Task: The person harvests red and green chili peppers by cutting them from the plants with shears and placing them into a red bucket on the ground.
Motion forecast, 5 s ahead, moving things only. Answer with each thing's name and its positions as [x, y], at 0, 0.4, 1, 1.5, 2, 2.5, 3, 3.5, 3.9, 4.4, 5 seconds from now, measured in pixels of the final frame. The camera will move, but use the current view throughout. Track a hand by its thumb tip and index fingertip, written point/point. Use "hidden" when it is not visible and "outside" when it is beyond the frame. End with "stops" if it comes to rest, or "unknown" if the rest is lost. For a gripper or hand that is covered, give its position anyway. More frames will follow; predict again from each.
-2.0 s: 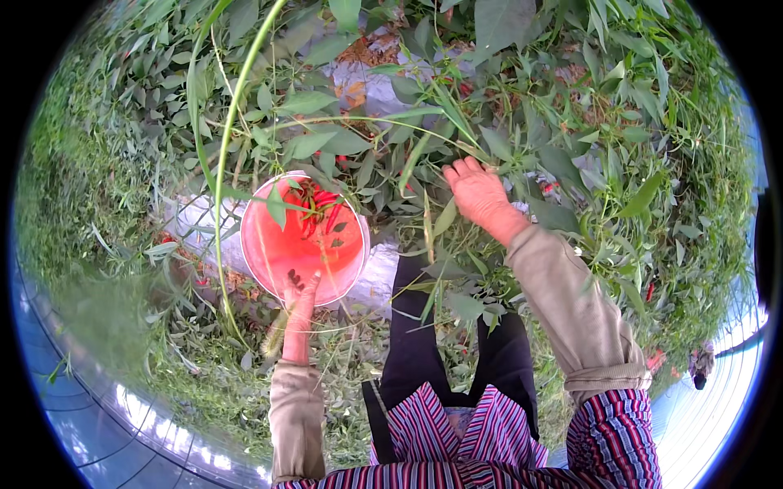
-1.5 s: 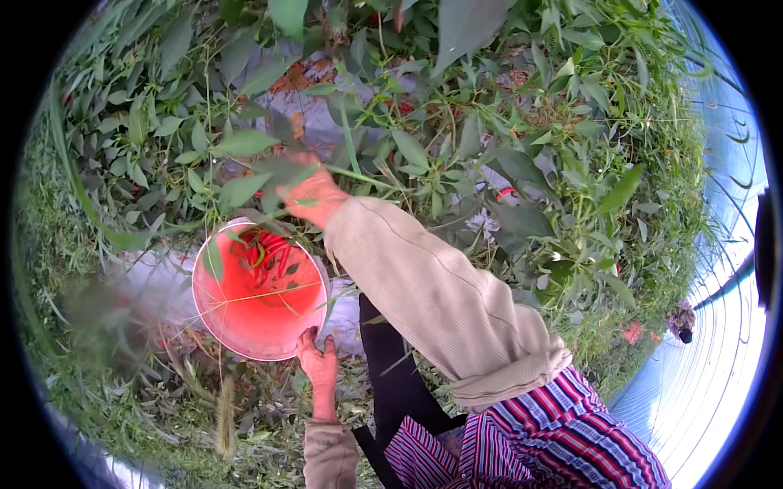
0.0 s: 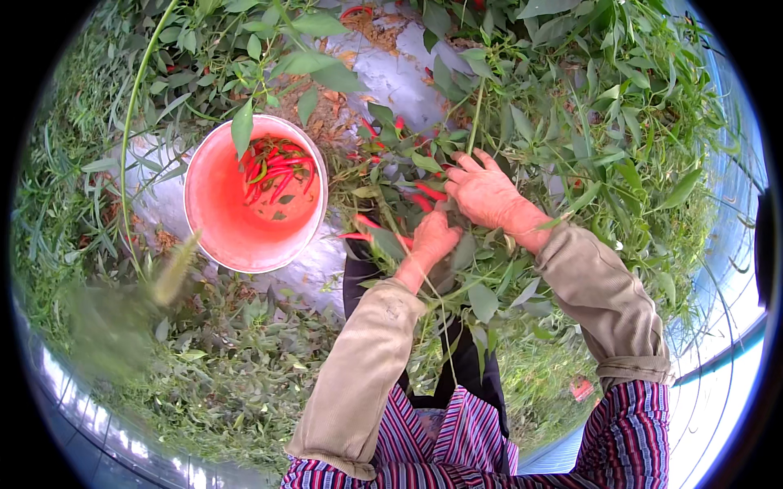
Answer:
red plastic bucket: [256, 193] [256, 193] [244, 175] [196, 125] [238, 80] [274, 64] stops
leafy chili plant branch: [447, 202] [448, 196] [436, 186] [451, 189] [484, 173] [476, 168] [480, 143] [482, 143] [461, 146] [554, 151] [608, 121]
left hand: [463, 230]/[447, 210] [321, 244]/[319, 246] [241, 241]/[247, 232] [171, 191]/[182, 184] [229, 147]/[243, 152] [381, 163]/[382, 158] [470, 159]/[483, 159] [489, 144]/[477, 134] [474, 142]/[474, 140] [575, 143]/[576, 154] [627, 70]/[628, 81]
right hand: [462, 197]/[458, 190] [474, 202]/[470, 193] [463, 200]/[457, 191] [472, 192]/[469, 185] [503, 177]/[501, 168] [488, 173]/[487, 164] [495, 168]/[495, 164] [524, 178]/[544, 163] [475, 226]/[494, 202] [555, 225]/[575, 221] [589, 199]/[592, 185]

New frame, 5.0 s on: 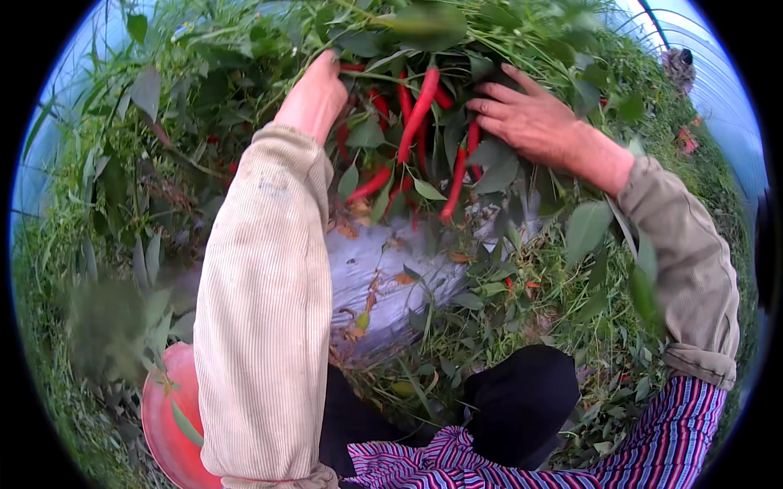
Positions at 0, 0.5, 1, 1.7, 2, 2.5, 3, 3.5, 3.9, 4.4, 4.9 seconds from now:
leafy chili plant branch: [398, 79] [424, 97] [413, 162] [323, 203] [346, 120] [419, 89] [427, 70] [419, 17] outside outside [88, 51]
left hand: [335, 44]/[354, 44] [359, 87]/[380, 93] [360, 184]/[379, 187] [231, 157]/[248, 159] [278, 83]/[283, 90] [348, 79]/[331, 82] [327, 65]/[348, 50] [301, 51]/[272, 44] outside [121, 14]/[121, 25] unknown
right hand: [510, 131]/[489, 122] [533, 173]/[509, 159] [432, 294]/[404, 261] [486, 195]/[501, 165] [447, 230]/[442, 225] [457, 242]/[463, 210] [448, 123]/[415, 131] [415, 32]/[389, 18] outside [118, 100]/[126, 73] [245, 102]/[242, 78]

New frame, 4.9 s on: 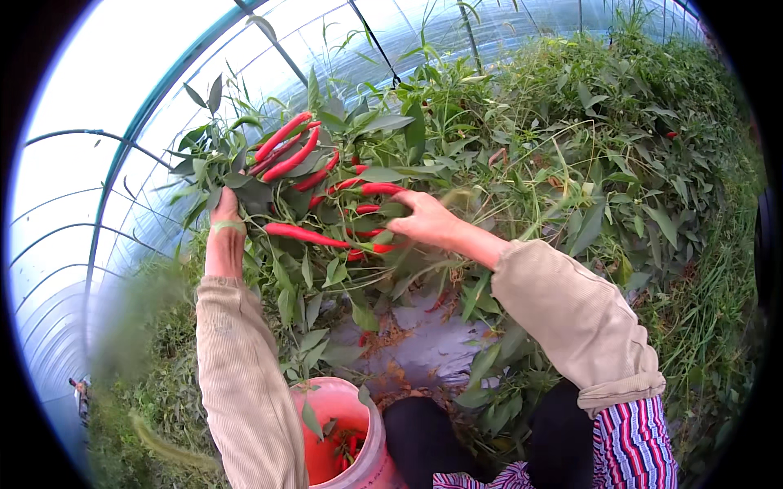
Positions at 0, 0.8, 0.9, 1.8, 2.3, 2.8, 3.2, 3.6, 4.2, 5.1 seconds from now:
leafy chili plant branch: [251, 165] [254, 212] [247, 212] [270, 179] [422, 138] [523, 196] [534, 199] [553, 227] [587, 264] [433, 113]
bunch of red chili peppers: [288, 147] [288, 147] [288, 147] [288, 147] [461, 180] [573, 249] [592, 271] [568, 317] [647, 314] [636, 280]
leafy chili side branch: [398, 232] [503, 241] [532, 259] [546, 308] stops
left hand: [237, 170]/[237, 172] [219, 232]/[230, 224] [215, 231]/[227, 221] [256, 155]/[274, 158] [414, 127]/[424, 135] [509, 187]/[489, 151] [523, 253]/[537, 215] [519, 266]/[511, 243] [565, 277]/[550, 228] [450, 110]/[450, 111]
right hand: [392, 227]/[386, 206] [536, 280]/[528, 262] [535, 267]/[523, 256] [495, 225]/[492, 221] [472, 202]/[478, 158] [536, 211]/[534, 195] [550, 237]/[543, 229] [539, 261]/[534, 240] [611, 286]/[604, 282] [628, 202]/[620, 196]

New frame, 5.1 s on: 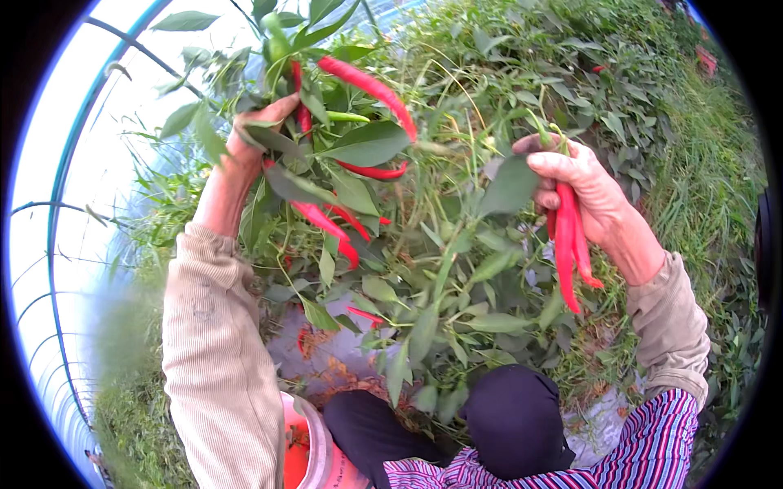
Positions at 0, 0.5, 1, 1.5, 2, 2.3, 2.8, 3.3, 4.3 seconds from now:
leafy chili plant branch: [281, 104] [306, 110] [423, 156] [444, 159] [342, 100] [327, 92] [301, 107] [404, 176] [238, 246]
bunch of red chili peppers: [570, 238] [447, 175] [546, 260] [522, 254] [583, 260] [480, 244] [465, 184] [508, 228] [289, 427]
left hand: [297, 96]/[303, 96] [336, 132]/[336, 133] [386, 155]/[389, 146] [394, 168]/[391, 164] [345, 114]/[343, 110] [344, 112]/[349, 117] [341, 131]/[350, 136] [396, 212]/[402, 191] [184, 132]/[196, 135]
right hand: [531, 157]/[521, 149] [348, 115]/[366, 97] [476, 203]/[470, 221] [474, 180]/[469, 198] [543, 187]/[555, 211] [443, 158]/[449, 166] [384, 152]/[384, 136] [443, 205]/[435, 192] [225, 377]/[230, 364]

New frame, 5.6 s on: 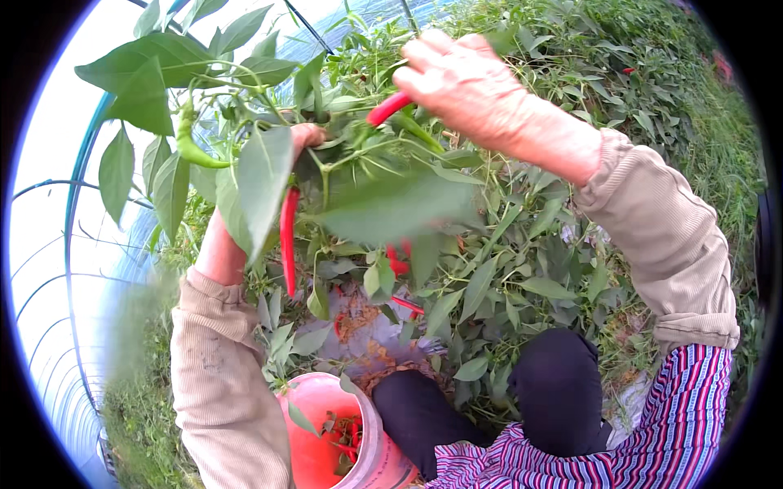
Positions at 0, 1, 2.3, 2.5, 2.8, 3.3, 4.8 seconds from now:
leafy chili plant branch: [275, 128] [319, 128] [348, 139] [388, 140] [423, 181] [305, 91] [473, 145]
bunch of red chili peppers: [389, 109] hidden [502, 204] [547, 177] [590, 213] hidden [506, 260]
left hand: [308, 133]/[319, 133] [369, 157]/[377, 145] [393, 162]/[402, 152] [458, 179]/[463, 169] [421, 213]/[434, 192] [334, 71]/[335, 74] [445, 161]/[440, 152]
right hand: [425, 98]/[414, 86] [363, 155]/[367, 138] [454, 189]/[467, 198] [488, 169]/[498, 174] [551, 216]/[555, 214] [446, 195]/[445, 173] [439, 241]/[440, 223]

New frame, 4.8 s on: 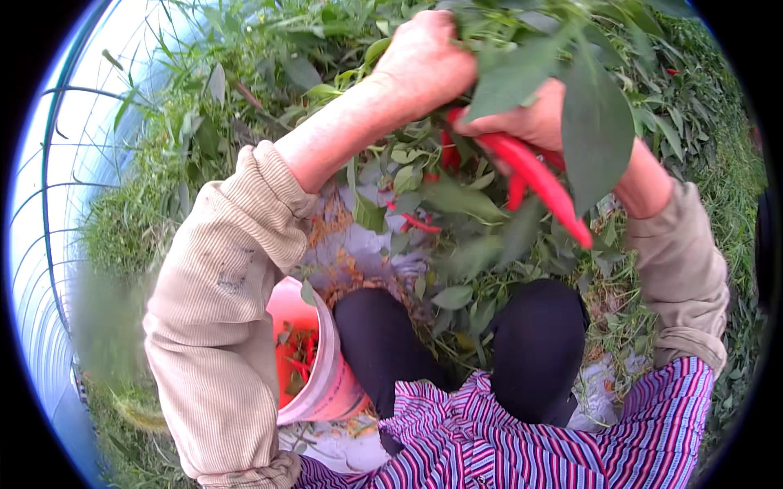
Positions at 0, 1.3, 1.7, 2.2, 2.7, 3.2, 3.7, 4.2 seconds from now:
leafy chili plant branch: [514, 49] [243, 42] [222, 30] [268, 4] [357, 7] [231, 39] [241, 24] [269, 19]
bunch of red chili peppers: [532, 171] [298, 315] hidden hidden hidden hidden hidden hidden
pair of long red chili peppers: hidden hidden [407, 173] [403, 124] [599, 109] hidden hidden hidden
leafy chili side branch: [484, 182] [484, 182] [484, 182] [484, 182] [484, 182] [484, 182] [484, 182] [468, 105]
left hand: [479, 53]/[473, 46] [197, 23]/[200, 31] [194, 35]/[198, 43] [247, 8]/[254, 12] outside [201, 31]/[212, 30] [199, 16]/[203, 28] [223, 3]/[233, 5]
right hand: [460, 126]/[461, 111] [314, 316]/[307, 303] [353, 123]/[355, 133] [326, 79]/[336, 67] outside [284, 331]/[278, 325] [393, 174]/[429, 102] [372, 103]/[378, 49]

